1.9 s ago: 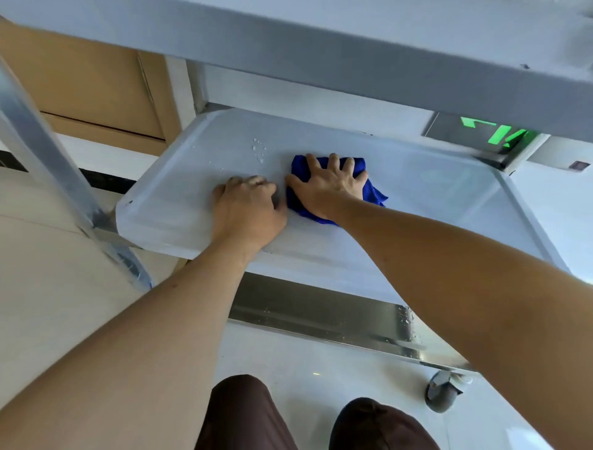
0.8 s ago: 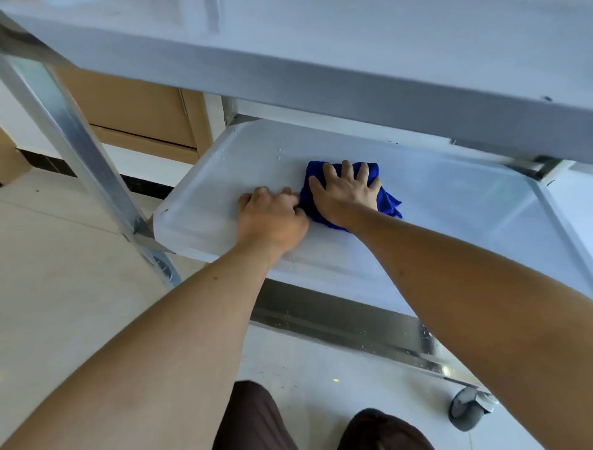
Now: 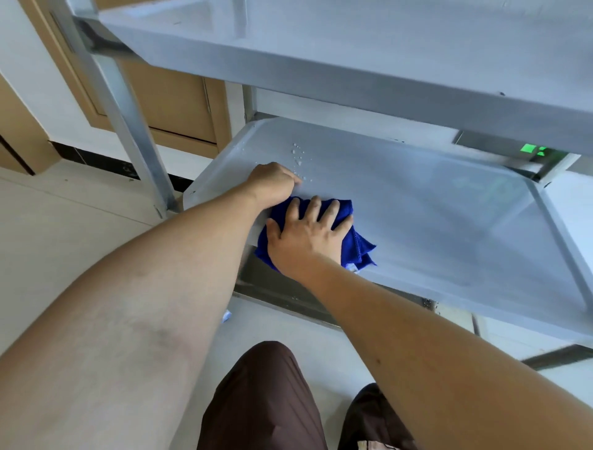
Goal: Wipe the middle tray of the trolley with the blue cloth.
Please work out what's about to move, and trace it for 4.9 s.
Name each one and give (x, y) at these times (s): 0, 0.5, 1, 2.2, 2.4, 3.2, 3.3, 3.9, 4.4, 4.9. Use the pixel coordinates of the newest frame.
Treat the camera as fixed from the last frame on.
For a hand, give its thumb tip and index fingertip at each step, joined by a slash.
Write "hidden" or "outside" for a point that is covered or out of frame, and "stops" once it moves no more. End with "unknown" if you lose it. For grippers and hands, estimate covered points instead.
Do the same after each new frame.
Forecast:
blue cloth: (311, 232) (293, 195) (284, 150) (250, 182) (249, 195) (259, 211) (268, 215) (365, 243) (484, 282) (585, 318)
left hand: (282, 181)/(301, 181) (232, 170)/(230, 172) (232, 170)/(229, 176) (207, 146)/(214, 149) (207, 146)/(215, 150) (221, 171)/(228, 179) (231, 179)/(232, 180) (349, 202)/(335, 190) (439, 225)/(415, 214) (497, 242)/(467, 227)
right hand: (273, 218)/(299, 200) (256, 181)/(273, 165) (255, 140)/(271, 134) (207, 182)/(210, 157) (206, 193)/(207, 173) (210, 229)/(217, 189) (222, 234)/(224, 195) (320, 264)/(322, 221) (428, 293)/(435, 243) (538, 311)/(537, 267)

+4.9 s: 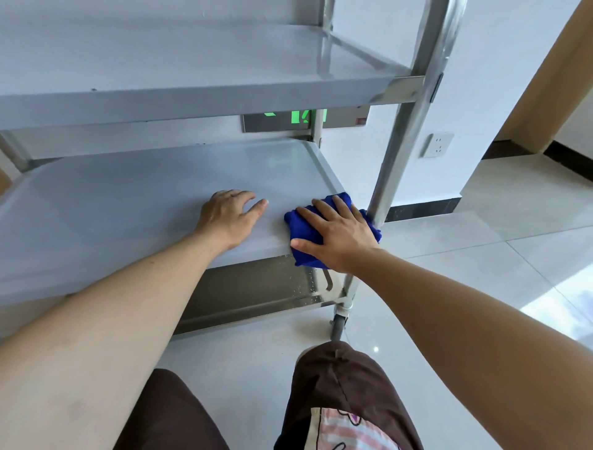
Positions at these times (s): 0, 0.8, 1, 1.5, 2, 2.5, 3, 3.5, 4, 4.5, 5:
blue cloth: (330, 228) (321, 201) (313, 193) (246, 194) (146, 210) (70, 215) (37, 206) (84, 199) (143, 190) (261, 171) (294, 158)
left hand: (263, 199)/(250, 196) (250, 209)/(235, 199) (240, 212)/(224, 202) (153, 225)/(136, 214) (15, 261)/outside outside (3, 256)/outside (5, 257)/outside (106, 219)/(97, 221) (237, 202)/(227, 204) (238, 190)/(229, 205)
right hand: (294, 238)/(299, 206) (286, 193)/(296, 178) (280, 183)/(291, 172) (207, 191)/(224, 176) (94, 212)/(119, 192) (5, 220)/(40, 199) outside/(4, 192) (32, 196)/(76, 182) (114, 194)/(137, 171) (240, 169)/(259, 155) (272, 154)/(292, 144)

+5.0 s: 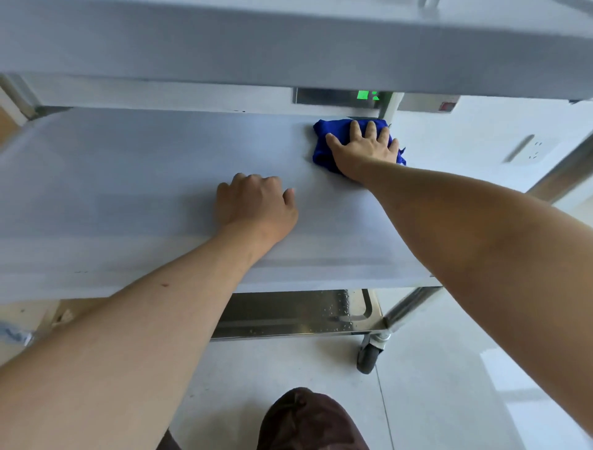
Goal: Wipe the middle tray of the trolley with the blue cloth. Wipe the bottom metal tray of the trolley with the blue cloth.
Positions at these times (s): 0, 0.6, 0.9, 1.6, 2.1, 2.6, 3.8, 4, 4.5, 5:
blue cloth: (357, 146) (328, 133) (267, 132) (101, 132) (16, 196) outside (293, 267) (353, 268) (347, 337) (345, 307)
left hand: (285, 185)/(270, 202) (268, 182)/(258, 195) (130, 186)/(132, 199) outside outside outside (239, 304)/(226, 288) (293, 326)/(290, 290) (301, 320)/(294, 300) (290, 295)/(278, 286)
right hand: (331, 137)/(356, 126) (300, 124)/(326, 116) (237, 125)/(264, 112) (52, 130)/(89, 112) outside outside (311, 291)/(271, 266) (372, 294)/(337, 274) (368, 342)/(352, 320) (316, 323)/(320, 298)

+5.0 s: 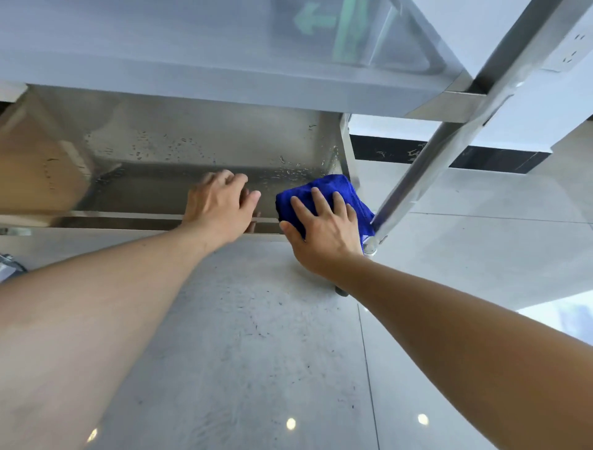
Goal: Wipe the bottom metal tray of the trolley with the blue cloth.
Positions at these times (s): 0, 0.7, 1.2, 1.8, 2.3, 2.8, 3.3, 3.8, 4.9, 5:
blue cloth: (323, 208) (316, 167) (306, 119) (308, 130) (314, 175) (283, 226) (241, 199) (239, 140) (234, 168) (232, 183)
left hand: (255, 189)/(242, 183) (269, 160)/(264, 167) (274, 173)/(263, 172) (276, 172)/(266, 170) (266, 170)/(263, 174) (245, 176)/(250, 183) (207, 151)/(209, 140) (191, 163)/(192, 152) (173, 163)/(173, 162) (169, 163)/(174, 165)
right hand: (284, 222)/(294, 199) (284, 170)/(289, 149) (272, 122)/(287, 103) (275, 128)/(285, 116) (291, 171)/(289, 151) (251, 219)/(256, 196) (201, 197)/(213, 172) (203, 137)/(220, 122) (196, 166)/(211, 145) (194, 179)/(209, 156)

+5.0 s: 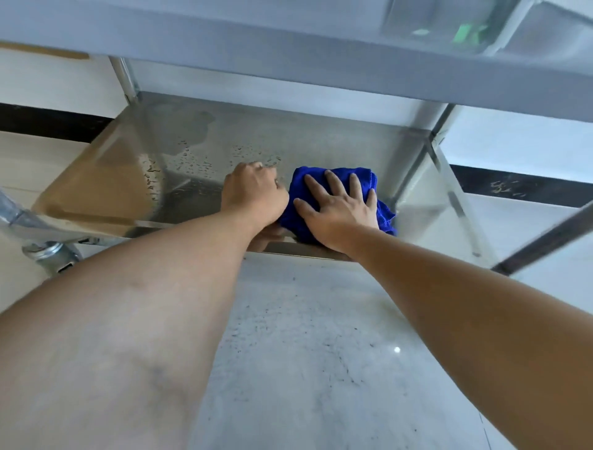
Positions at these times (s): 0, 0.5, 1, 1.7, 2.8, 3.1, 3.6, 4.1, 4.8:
blue cloth: (335, 204) (299, 234) (253, 180) (243, 125) (215, 232) (143, 214) (170, 143) (172, 132) (150, 185)
left hand: (273, 180)/(273, 182) (263, 183)/(280, 181) (181, 157)/(185, 159) (194, 177)/(191, 172) (156, 183)/(167, 169) (78, 172)/(78, 166) (113, 164)/(97, 163) (101, 165)/(88, 159) (73, 144)/(90, 158)
right hand: (299, 198)/(308, 175) (251, 230)/(269, 200) (204, 179)/(225, 155) (207, 119)/(226, 109) (158, 249)/(180, 203) (76, 230)/(97, 192) (128, 140)/(143, 123) (134, 123)/(145, 109) (87, 204)/(88, 174)

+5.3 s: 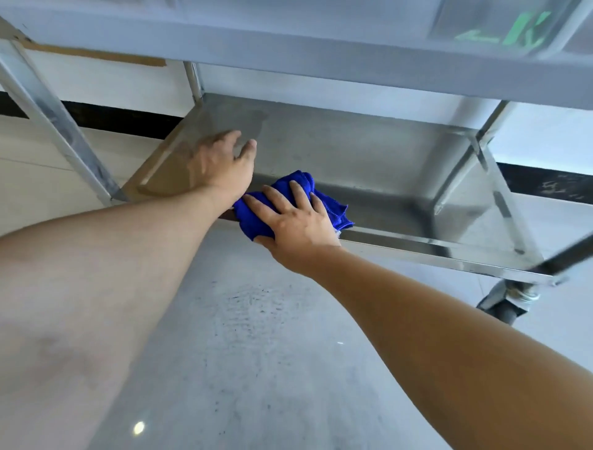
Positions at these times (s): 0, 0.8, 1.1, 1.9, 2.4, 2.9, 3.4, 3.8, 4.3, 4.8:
blue cloth: (290, 207) (496, 228) (460, 202) (223, 155) (304, 148) (430, 164) (453, 148) (370, 138) (246, 156) (314, 188)
left hand: (250, 138)/(237, 133) (410, 176)/(390, 160) (335, 151)/(314, 138) (182, 154)/(176, 155) (266, 141)/(252, 137) (388, 164)/(371, 163) (398, 176)/(379, 182) (360, 176)/(349, 183) (203, 193)/(202, 199) (280, 229)/(272, 222)
right hand: (255, 232)/(249, 193) (456, 221)/(468, 194) (416, 188)/(434, 168) (179, 162)/(187, 135) (268, 146)/(279, 127) (397, 156)/(409, 139) (423, 138)/(436, 127) (338, 132)/(350, 116) (206, 156)/(214, 136) (270, 195)/(279, 166)

